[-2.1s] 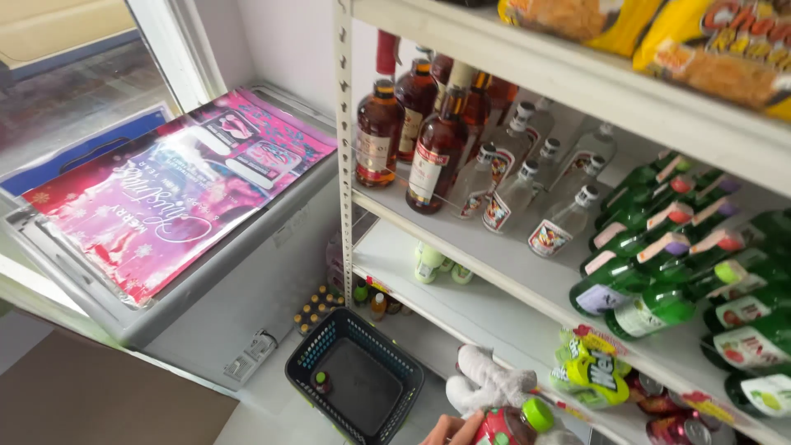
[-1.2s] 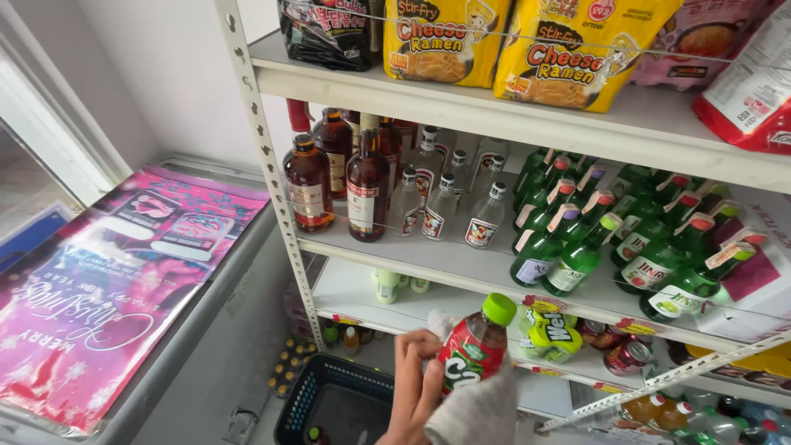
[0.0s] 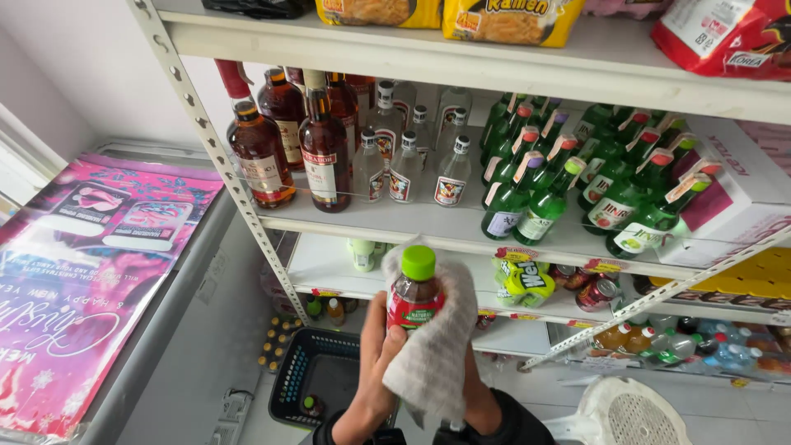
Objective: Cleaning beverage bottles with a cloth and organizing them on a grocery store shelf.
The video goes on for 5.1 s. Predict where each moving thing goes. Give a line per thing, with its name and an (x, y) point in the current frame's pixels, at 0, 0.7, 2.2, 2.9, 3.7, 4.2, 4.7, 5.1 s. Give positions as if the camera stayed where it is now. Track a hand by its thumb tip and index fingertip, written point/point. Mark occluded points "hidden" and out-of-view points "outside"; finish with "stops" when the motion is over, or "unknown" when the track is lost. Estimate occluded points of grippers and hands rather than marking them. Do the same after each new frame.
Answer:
red C2 tea bottle with green cap: (414, 297) (354, 312) (293, 339) (353, 379) (522, 356) (514, 333) (507, 316) (507, 316)
light grey cloth: (435, 346) (401, 362) (369, 425) (357, 376) (366, 373) stops
left hand: (384, 324)/(401, 292) (397, 333)/(346, 281) (313, 338)/(282, 300) (370, 370)/(347, 337) (516, 373)/(507, 353) (511, 357)/(504, 337) (494, 360)/(489, 349) (409, 380)/(404, 373)
right hand: (421, 344)/(430, 310) (411, 346)/(402, 320) (397, 366)/(400, 361) (377, 371)/(377, 364) (516, 349)/(530, 341) (505, 328)/(519, 320) (502, 328)/(518, 318) (445, 376)/(446, 366)

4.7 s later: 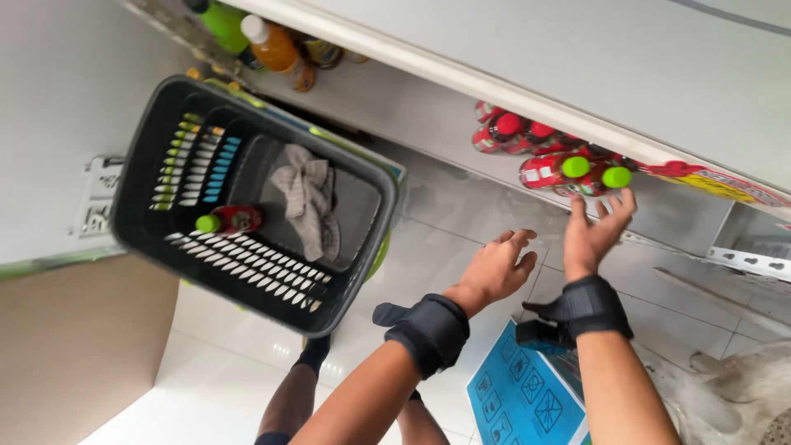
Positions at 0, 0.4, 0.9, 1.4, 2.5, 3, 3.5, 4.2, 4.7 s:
red C2 tea bottle with green cap: (231, 220) (231, 220) (192, 209) (200, 209) (152, 387) hidden hidden hidden hidden
light grey cloth: (305, 200) (305, 200) (269, 183) (304, 181) hidden hidden (259, 374) hidden hidden
left hand: (531, 260)/(531, 234) (341, 258)/(337, 240) (183, 238)/(178, 212) (189, 234)/(185, 209) outside unknown
right hand: (572, 198)/(618, 187) (415, 272)/(423, 254) (225, 226)/(238, 201) (272, 207)/(281, 191) unknown

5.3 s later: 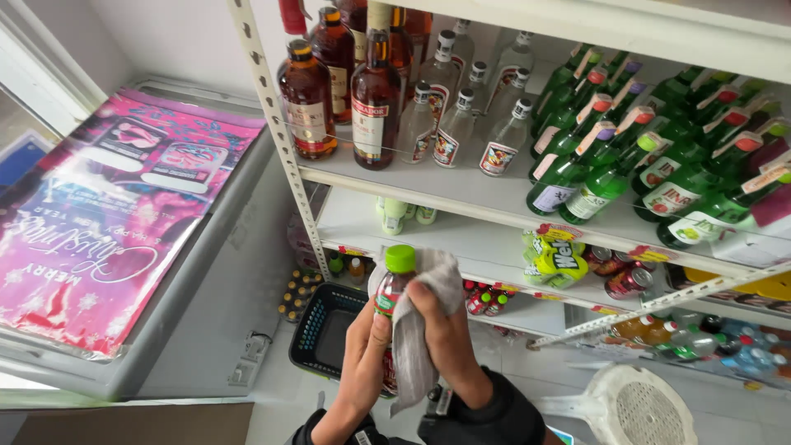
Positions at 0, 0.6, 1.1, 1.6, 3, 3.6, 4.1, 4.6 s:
red C2 tea bottle with green cap: (394, 303) (364, 288) (385, 295) (357, 291) (348, 330) (360, 354) (376, 379) (378, 384)
light grey cloth: (423, 321) (400, 330) (404, 343) (379, 332) (403, 345) (338, 396) stops
black plastic shopping basket: (331, 331) (331, 331) (331, 331) (331, 331) (331, 331) (331, 331) (337, 298) (308, 308)
left hand: (381, 316)/(400, 288) (345, 315)/(353, 265) (363, 308)/(372, 273) (365, 317)/(337, 272) (360, 345)/(330, 319) (369, 371)/(346, 348) (370, 389)/(359, 374) (367, 395)/(360, 382)
right hand: (422, 285)/(416, 274) (411, 315)/(407, 290) (426, 303)/(414, 291) (400, 306)/(383, 278) (400, 318)/(398, 312) (408, 343)/(424, 331) (414, 359)/(416, 350) (394, 350)/(392, 340)

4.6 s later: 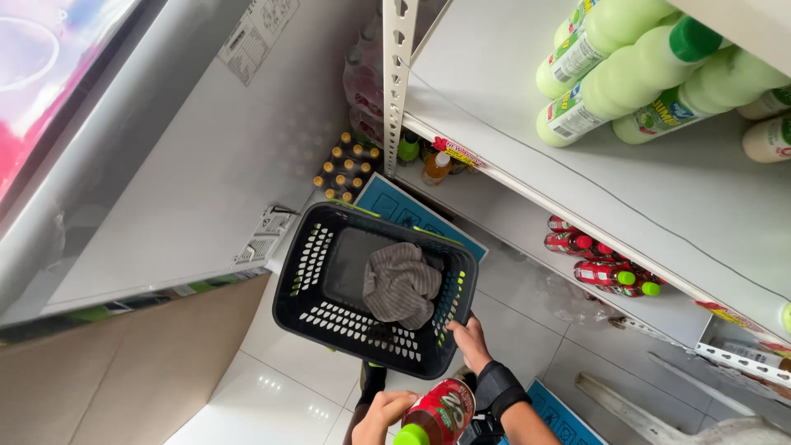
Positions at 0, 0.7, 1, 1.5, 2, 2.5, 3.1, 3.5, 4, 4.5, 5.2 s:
red C2 tea bottle with green cap: (439, 414) (418, 426) (417, 431) (391, 438) (416, 437) (504, 376) (550, 280) (545, 247) (533, 235) (526, 216) (538, 216)
black plastic shopping basket: (374, 290) (382, 345) (319, 351) (324, 338) (315, 352) (346, 352) stops
left hand: (417, 424)/(411, 397) (397, 436)/(390, 409) (395, 443)/(390, 416) outside/(364, 436) outside/(389, 433) (514, 396)/(495, 360) (562, 296)/(552, 270) (552, 263)/(547, 240) (534, 258)/(528, 229) (525, 245)/(513, 219) (513, 252)/(518, 234)
right hand: (449, 324)/(449, 308) (466, 395)/(460, 380) (408, 384)/(410, 363) (376, 360)/(388, 341) (357, 386)/(367, 373) (451, 375)/(452, 364) (542, 283)/(547, 269) (527, 265)/(540, 254) (524, 257)/(537, 248) (521, 254)/(533, 242) (523, 256)/(536, 239)

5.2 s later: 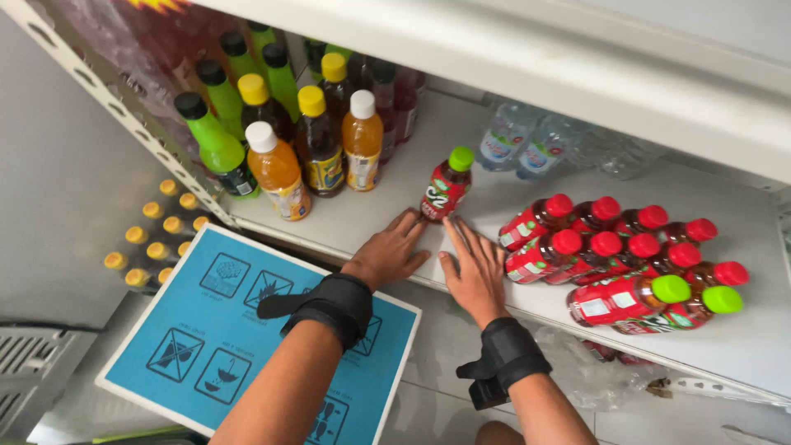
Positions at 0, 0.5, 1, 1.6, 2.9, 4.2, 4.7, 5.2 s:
red C2 tea bottle with green cap: (674, 313) (674, 313) (674, 313) (674, 313) (674, 313) (660, 349) (484, 266) hidden
red C2 tea bottle with green cap: (446, 187) (446, 187) (454, 176) (434, 141) (424, 134) stops
red C2 tea bottle with green cap: (622, 299) (622, 299) (622, 299) (622, 299) (622, 299) (632, 345) (448, 240) hidden
left hand: (425, 254)/(422, 222) (418, 275)/(418, 226) (412, 272)/(417, 219) (404, 291)/(417, 225) (442, 268)/(446, 229) (623, 366)/(664, 331) (456, 235)/(460, 211) (440, 181)/(442, 150)
right hand: (440, 255)/(448, 217) (435, 257)/(447, 226) (428, 196)/(468, 176) (418, 157)/(449, 134) (435, 167)/(442, 155) (665, 349)/(672, 324) (499, 247)/(526, 241) (452, 148)/(458, 139)

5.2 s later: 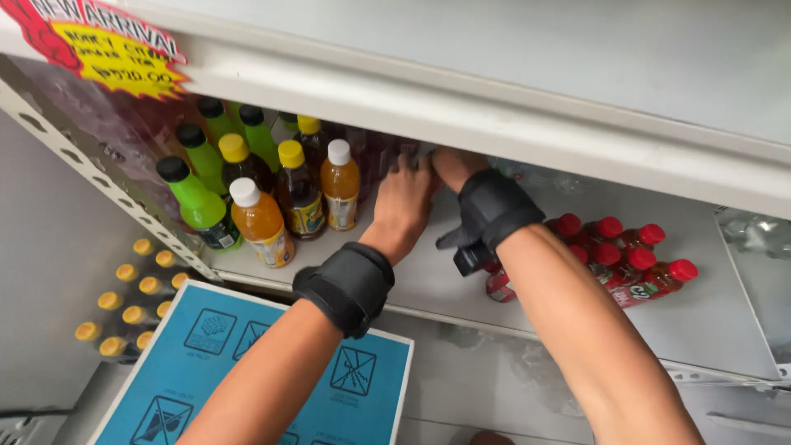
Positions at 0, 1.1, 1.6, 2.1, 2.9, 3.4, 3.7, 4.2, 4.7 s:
red C2 tea bottle with green cap: hidden (429, 135) hidden hidden hidden (466, 155) (466, 155) (466, 155) hidden
red tea bottle with red cap: (492, 262) (492, 262) (492, 262) (492, 262) (492, 262) (492, 262) (536, 248) (444, 211) hidden
red tea bottle with red cap: (501, 286) (501, 286) (501, 286) (501, 286) (501, 286) (501, 286) (529, 279) (466, 205) (453, 178)
left hand: (421, 192)/(422, 162) (410, 184)/(414, 159) (425, 184)/(430, 151) (444, 140)/(446, 117) (447, 146)/(450, 115) (545, 238)/(566, 213) (546, 241)/(551, 224) (447, 196)/(451, 170) (434, 170)/(438, 146)
right hand: (430, 154)/(436, 144) (439, 158)/(439, 142) (499, 187)/(499, 172) (592, 187)/(590, 172) (542, 133)/(541, 123) (578, 203)/(576, 190) (561, 268)/(566, 248) (490, 188)/(495, 177) (465, 133)/(462, 127)

